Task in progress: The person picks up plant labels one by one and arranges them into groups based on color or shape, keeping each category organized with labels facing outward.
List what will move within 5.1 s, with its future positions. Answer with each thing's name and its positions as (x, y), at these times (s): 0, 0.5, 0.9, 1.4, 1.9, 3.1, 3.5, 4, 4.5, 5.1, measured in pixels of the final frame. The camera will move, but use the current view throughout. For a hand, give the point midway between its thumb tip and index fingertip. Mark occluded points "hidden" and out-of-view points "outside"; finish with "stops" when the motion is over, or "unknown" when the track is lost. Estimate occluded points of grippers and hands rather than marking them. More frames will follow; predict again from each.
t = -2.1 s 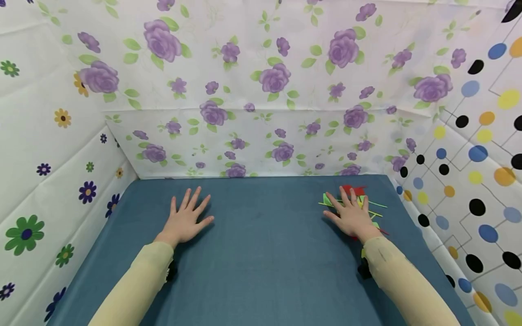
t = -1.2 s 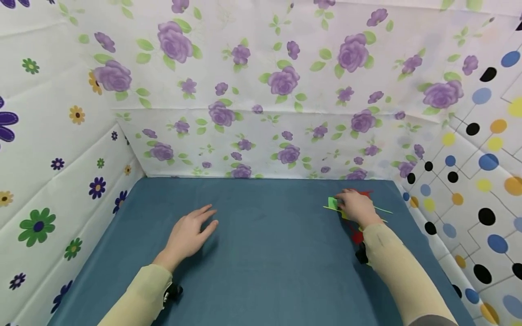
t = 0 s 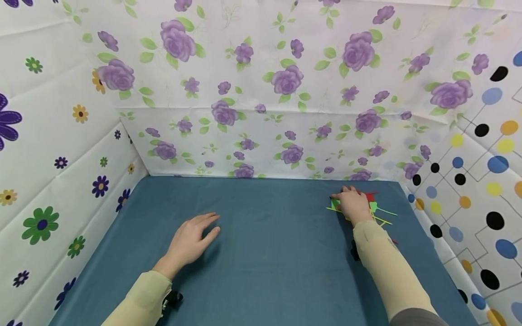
green plant label: (335, 205) (335, 205) (335, 202) (341, 200) (334, 186) (235, 195) (210, 202) (194, 204) (200, 208) (204, 208)
left hand: (218, 221) (218, 220) (215, 221) (211, 221) (208, 220) (189, 220) unknown
right hand: (329, 201) (330, 201) (329, 201) (335, 196) (334, 184) (238, 193) (215, 198) (199, 200) (204, 204) (212, 199)

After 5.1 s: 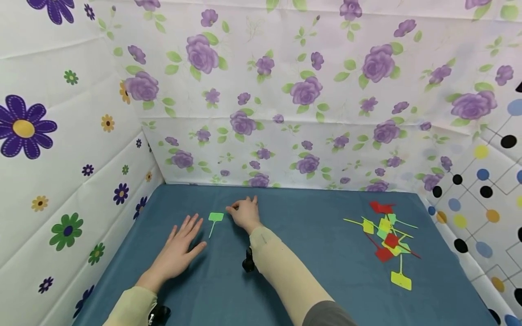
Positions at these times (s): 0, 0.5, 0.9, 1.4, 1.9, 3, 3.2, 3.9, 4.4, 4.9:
left hand: (203, 229) (210, 225) (214, 221) (217, 224) stops
right hand: (227, 207) (242, 206) (271, 213) (308, 215) (322, 225) (387, 232) (393, 234) (395, 238) (399, 239) (390, 226)

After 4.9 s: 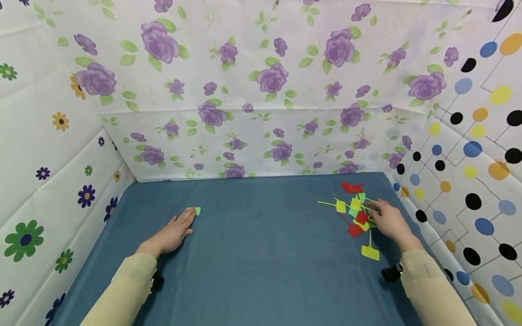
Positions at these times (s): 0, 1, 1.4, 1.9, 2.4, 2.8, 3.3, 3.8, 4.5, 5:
green plant label: (353, 212) (353, 212) (353, 212) (353, 212) (355, 210) (355, 210) (355, 210) (355, 209) (353, 205) (345, 195)
right hand: (360, 206) (349, 196) (356, 197) (348, 206) (350, 209) (350, 210) (349, 209) (350, 208) (349, 211) (343, 196)

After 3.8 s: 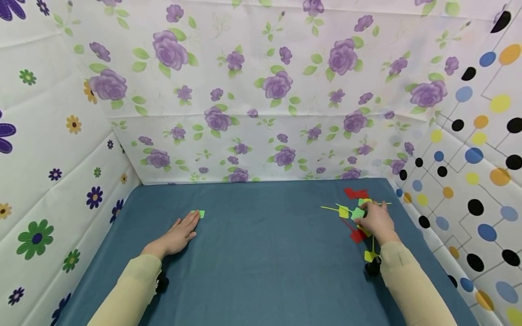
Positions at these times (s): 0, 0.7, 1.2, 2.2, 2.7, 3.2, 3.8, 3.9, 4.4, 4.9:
green plant label: (358, 214) (356, 210) (348, 200) (289, 194) (266, 199) (244, 202) (220, 209) (216, 210) (212, 212) (211, 214)
right hand: (353, 213) (352, 215) (346, 201) (291, 194) (269, 198) (247, 198) (224, 204) (221, 205) (217, 208) (217, 207)

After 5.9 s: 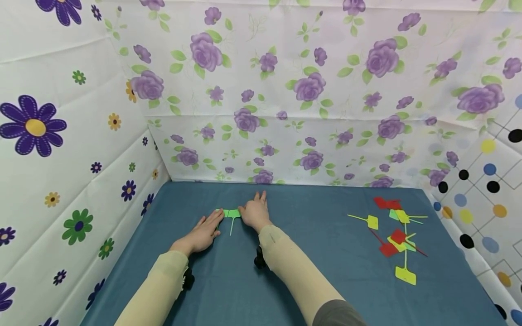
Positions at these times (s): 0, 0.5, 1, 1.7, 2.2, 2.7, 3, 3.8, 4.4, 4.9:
left hand: (222, 220) (222, 221) (222, 220) (222, 220) (222, 221) (224, 219) (233, 218) (237, 221) (238, 221) unknown
right hand: (240, 208) (240, 208) (247, 210) (258, 206) (261, 207) (263, 205) (273, 204) (282, 204) (305, 211) (359, 199)

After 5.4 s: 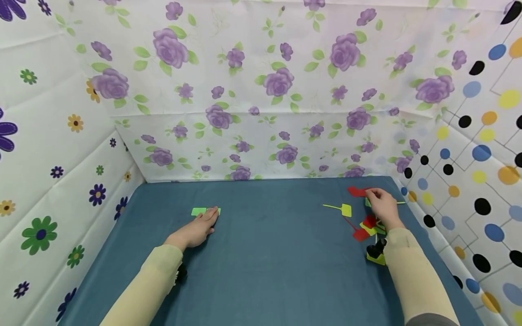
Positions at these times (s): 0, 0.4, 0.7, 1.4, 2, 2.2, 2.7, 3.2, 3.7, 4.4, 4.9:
green plant label: (369, 202) (369, 202) (372, 202) (372, 202) (370, 201) (369, 200) (371, 201) (374, 201) (378, 191) (356, 182) (311, 186)
right hand: (361, 190) (370, 194) (367, 199) (367, 201) (366, 203) (366, 205) (367, 206) (371, 200) (375, 193) (353, 184) (311, 187)

